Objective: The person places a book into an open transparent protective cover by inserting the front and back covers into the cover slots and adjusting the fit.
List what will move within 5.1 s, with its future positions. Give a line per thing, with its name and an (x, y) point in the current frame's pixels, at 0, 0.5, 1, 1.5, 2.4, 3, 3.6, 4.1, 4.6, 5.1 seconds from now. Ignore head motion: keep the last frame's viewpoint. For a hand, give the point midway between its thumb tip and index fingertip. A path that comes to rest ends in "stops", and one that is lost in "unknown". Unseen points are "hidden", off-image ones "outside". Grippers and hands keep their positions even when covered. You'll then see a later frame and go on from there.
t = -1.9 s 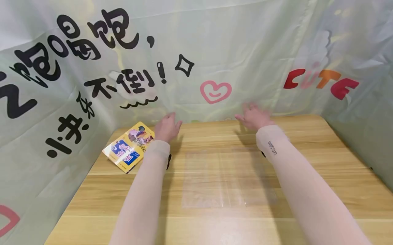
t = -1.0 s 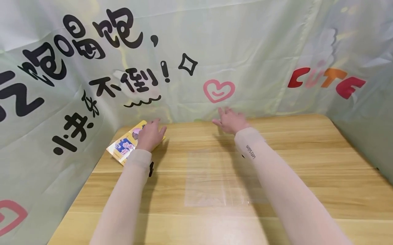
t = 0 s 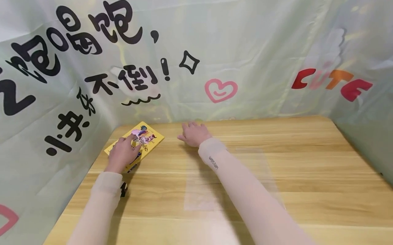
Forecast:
yellow paperback book: (135, 145) (136, 147) (136, 149) (136, 149) (138, 150) (137, 153) (137, 155) (138, 158) (141, 161) (141, 166)
left hand: (140, 142) (135, 153) (135, 157) (136, 159) (136, 158) (136, 158) (136, 158) (137, 160) (140, 163) (142, 167)
right hand: (183, 130) (166, 140) (159, 149) (160, 151) (161, 156) (156, 162) (152, 169) (147, 178) (150, 174) (159, 160)

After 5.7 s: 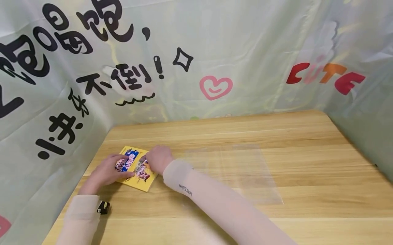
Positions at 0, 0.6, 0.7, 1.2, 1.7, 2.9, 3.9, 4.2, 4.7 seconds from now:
yellow paperback book: (134, 168) (129, 167) (129, 167) (129, 170) (128, 171) (127, 170) (125, 163) (125, 159) (126, 153)
left hand: (133, 167) (114, 166) (114, 167) (116, 166) (116, 165) (108, 155) (105, 144) (104, 140) (101, 132)
right hand: (152, 163) (146, 175) (145, 175) (141, 178) (138, 182) (140, 180) (144, 176) (149, 173) (150, 166)

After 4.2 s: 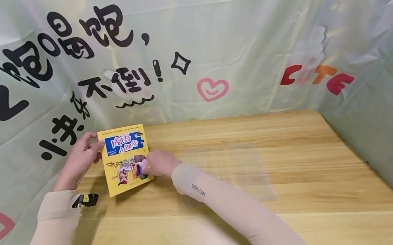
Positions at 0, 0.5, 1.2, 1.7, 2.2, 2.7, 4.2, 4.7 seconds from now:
yellow paperback book: (125, 159) (126, 153) (124, 148) (128, 146) (134, 145) (143, 144) (182, 140) (195, 141)
left hand: (105, 141) (102, 133) (99, 129) (102, 128) (109, 126) (120, 124) (163, 118) (177, 120)
right hand: (149, 173) (149, 166) (151, 160) (158, 159) (160, 157) (165, 154) (200, 148) (213, 155)

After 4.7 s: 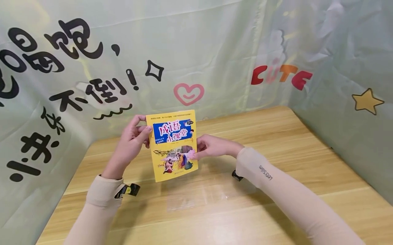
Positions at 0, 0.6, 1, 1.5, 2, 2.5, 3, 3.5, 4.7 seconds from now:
yellow paperback book: (173, 145) (192, 148) (203, 147) (218, 151) (231, 156) (233, 162) (232, 165) (231, 166) (228, 169)
left hand: (153, 125) (172, 126) (184, 125) (197, 131) (207, 139) (208, 145) (208, 149) (207, 149) (205, 154)
right hand: (192, 156) (208, 159) (218, 158) (235, 162) (248, 167) (250, 171) (249, 173) stops

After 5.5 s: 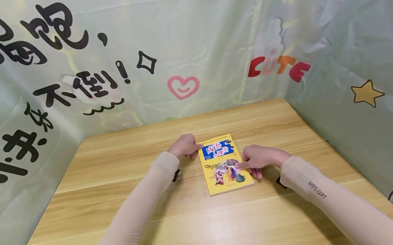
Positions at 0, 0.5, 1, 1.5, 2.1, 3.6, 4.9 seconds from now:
yellow paperback book: (224, 164) (223, 161) (222, 160) (222, 159) (222, 159) (220, 163) (215, 163)
left hand: (203, 152) (204, 149) (191, 145) (185, 158) (183, 162) (186, 160) (183, 158)
right hand: (247, 172) (245, 170) (244, 163) (242, 158) (242, 158) (209, 139) (196, 155)

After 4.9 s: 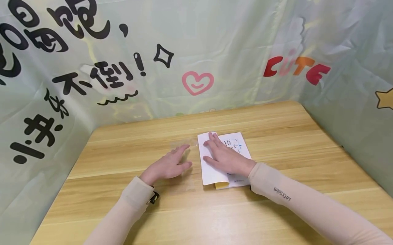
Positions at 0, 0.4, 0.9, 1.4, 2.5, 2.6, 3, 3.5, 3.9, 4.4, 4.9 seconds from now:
yellow paperback book: (226, 160) (225, 160) (223, 161) (221, 161) (215, 161) (215, 161) (214, 161) (212, 162) (210, 162) stops
left hand: (193, 154) (193, 154) (193, 156) (194, 156) (184, 166) (183, 168) (182, 170) unknown
right hand: (208, 151) (206, 152) (206, 155) (201, 156) (208, 157) (209, 158) (209, 159) (207, 161) (204, 162) (202, 162) (201, 163)

